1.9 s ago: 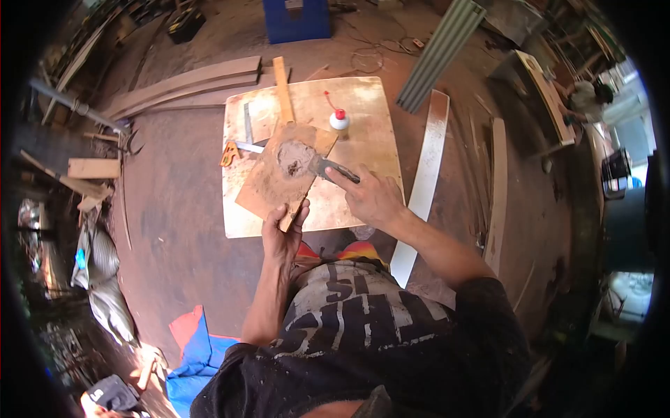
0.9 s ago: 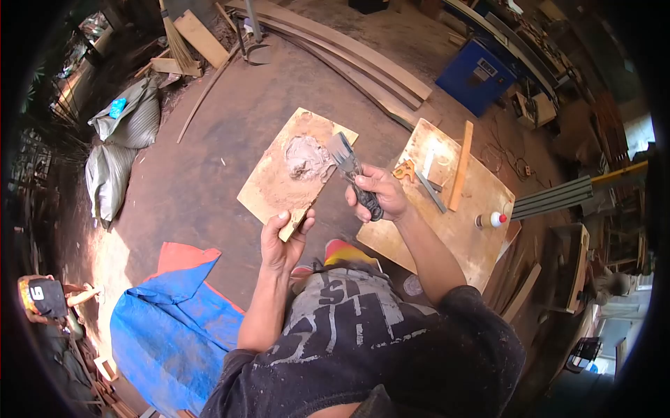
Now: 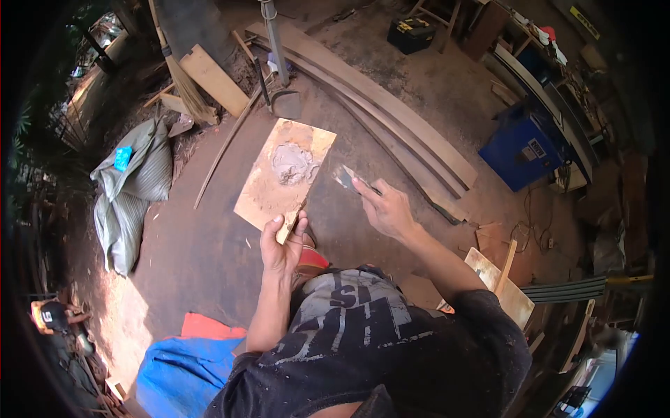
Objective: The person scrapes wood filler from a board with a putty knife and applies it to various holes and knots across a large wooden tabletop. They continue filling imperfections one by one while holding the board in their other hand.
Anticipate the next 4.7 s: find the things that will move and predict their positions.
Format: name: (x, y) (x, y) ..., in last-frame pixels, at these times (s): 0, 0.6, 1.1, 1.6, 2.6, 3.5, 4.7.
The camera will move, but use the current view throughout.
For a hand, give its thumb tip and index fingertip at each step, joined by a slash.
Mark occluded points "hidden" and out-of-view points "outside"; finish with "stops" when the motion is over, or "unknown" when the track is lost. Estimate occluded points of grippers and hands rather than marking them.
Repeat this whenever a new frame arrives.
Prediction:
wooden board with filler: (285, 178) (287, 54) (333, 13) outside outside outside outside
dark-handled putty knife: (361, 187) (343, 59) (377, 23) (385, 8) outside outside outside
left hand: (278, 216)/(287, 201) (277, 68)/(283, 71) (330, 18)/(329, 22) (348, 3)/(348, 6) outside outside outside
right hand: (369, 196)/(356, 176) (344, 59)/(343, 67) (380, 21)/(378, 27) (386, 6)/(385, 11) outside outside outside

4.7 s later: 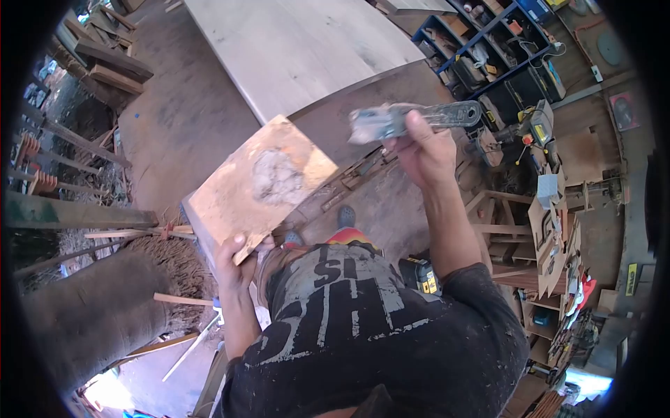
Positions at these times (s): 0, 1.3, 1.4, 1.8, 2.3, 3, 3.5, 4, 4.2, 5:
wooden board with filler: (262, 186) (289, 172) (288, 174) (284, 178) (300, 163) (312, 161) (318, 160) (324, 156) (334, 146) (346, 139)
dark-handled putty knife: (415, 119) (386, 37) (386, 39) (385, 38) (381, 35) (381, 34) (381, 38) (427, 43) (429, 53) (424, 42)
left hand: (239, 236)/(250, 214) (311, 221)/(287, 206) (309, 224)/(286, 208) (304, 230)/(281, 213) (325, 215)/(301, 199) (341, 213)/(314, 196) (344, 210)/(317, 194) (349, 202)/(324, 190) (359, 191)/(332, 180) (375, 180)/(346, 169)
right hand: (413, 113)/(392, 107) (382, 46)/(383, 47) (380, 46)/(381, 49) (379, 44)/(378, 49) (376, 46)/(373, 49) (379, 43)/(376, 45) (381, 46)/(378, 49) (423, 49)/(421, 47) (425, 56)/(421, 51) (418, 49)/(416, 53)

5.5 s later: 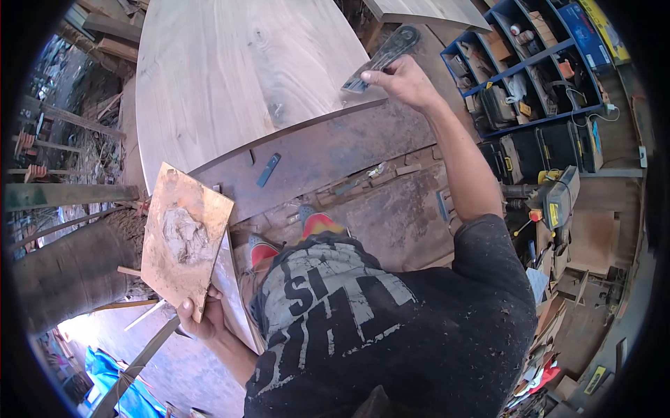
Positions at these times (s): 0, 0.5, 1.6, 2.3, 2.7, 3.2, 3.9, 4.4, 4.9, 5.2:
wooden board with filler: (185, 237) (190, 234) (151, 271) (120, 282) (113, 266) (77, 160) (112, 20) outside stops
dark-handled putty knife: (380, 61) (377, 101) (212, 105) (197, 104) (189, 114) (194, 112) (215, 118) (229, 44) (226, 33) (274, 51)
left hand: (186, 302)/(182, 269) (192, 301)/(187, 268) (167, 328)/(160, 298) (127, 326)/(127, 304) (113, 308)/(115, 287) (65, 204)/(73, 184) (86, 51)/(104, 37) outside stops
right hand: (365, 74)/(366, 77) (367, 109)/(364, 106) (201, 128)/(207, 122) (188, 123)/(196, 122) (179, 127)/(187, 129) (180, 125)/(191, 127) (216, 113)/(224, 106) (226, 35)/(232, 48) (222, 31)/(230, 31) (265, 45)/(264, 55)

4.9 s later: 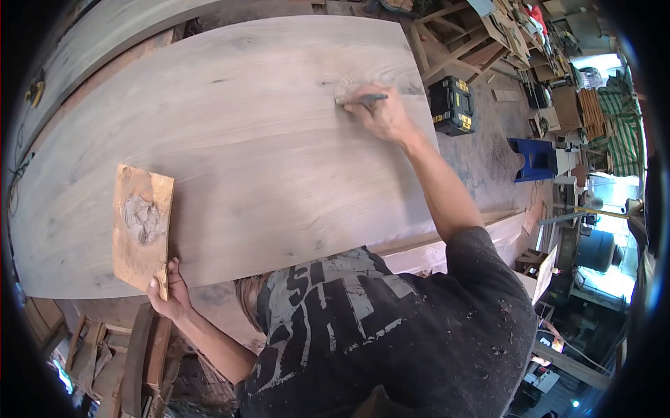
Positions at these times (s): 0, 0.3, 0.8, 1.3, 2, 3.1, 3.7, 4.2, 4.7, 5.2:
dark-handled putty knife: (361, 100) (392, 69) (365, 66) (346, 96) (365, 59) (380, 63) (354, 60) (334, 28) (268, 24) (279, 17)
right hand: (350, 106)/(353, 99) (372, 76)/(377, 81) (352, 77)/(357, 80) (339, 97)/(338, 91) (344, 66)/(352, 75) (361, 66)/(368, 77) (337, 70)/(341, 78) (313, 41)/(320, 46) (261, 33)/(267, 29) (268, 32)/(272, 27)

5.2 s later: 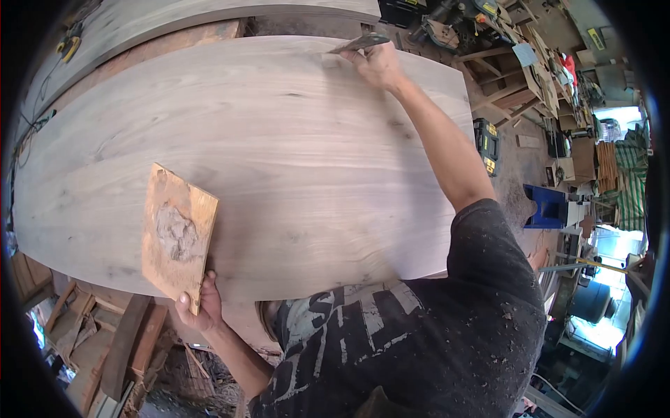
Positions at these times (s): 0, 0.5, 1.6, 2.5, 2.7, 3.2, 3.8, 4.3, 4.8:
dark-handled putty knife: (358, 44) (368, 36) (366, 45) (366, 33) (381, 41) (357, 39) (350, 47) (381, 40) (339, 27)
right hand: (343, 57)/(347, 52) (351, 46)/(360, 53) (348, 53)/(354, 59) (352, 51)/(356, 48) (360, 45)/(361, 51) (340, 51)/(348, 57) (340, 55)/(339, 52) (359, 46)/(365, 53) (330, 44)/(340, 47)

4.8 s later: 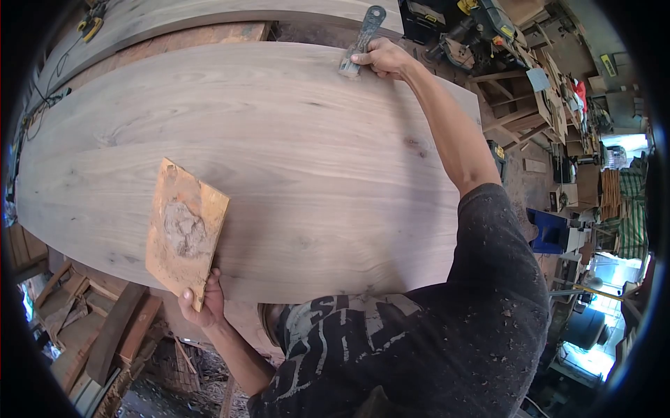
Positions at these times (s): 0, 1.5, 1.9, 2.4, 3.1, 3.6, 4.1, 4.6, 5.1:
wooden board with filler: (185, 231) (184, 231) (184, 231) (183, 232) (187, 230) (187, 230) (185, 230) (184, 230) (174, 180)
dark-handled putty knife: (362, 42) (382, 54) (371, 36) (356, 41) (343, 84) (372, 71) (343, 74) (450, 166) (431, 266)
left hand: (188, 293)/(179, 259) (188, 292)/(178, 259) (187, 292)/(177, 259) (188, 292)/(179, 261) (185, 291)/(179, 257) (187, 293)/(180, 258) (186, 293)/(182, 257) (182, 289)/(180, 254) (142, 228)/(158, 201)
right hand: (353, 58)/(362, 62) (371, 69)/(373, 66) (364, 49)/(368, 52) (352, 58)/(355, 59) (330, 99)/(335, 96) (347, 89)/(354, 98) (326, 91)/(335, 96) (437, 162)/(428, 163) (417, 260)/(415, 256)

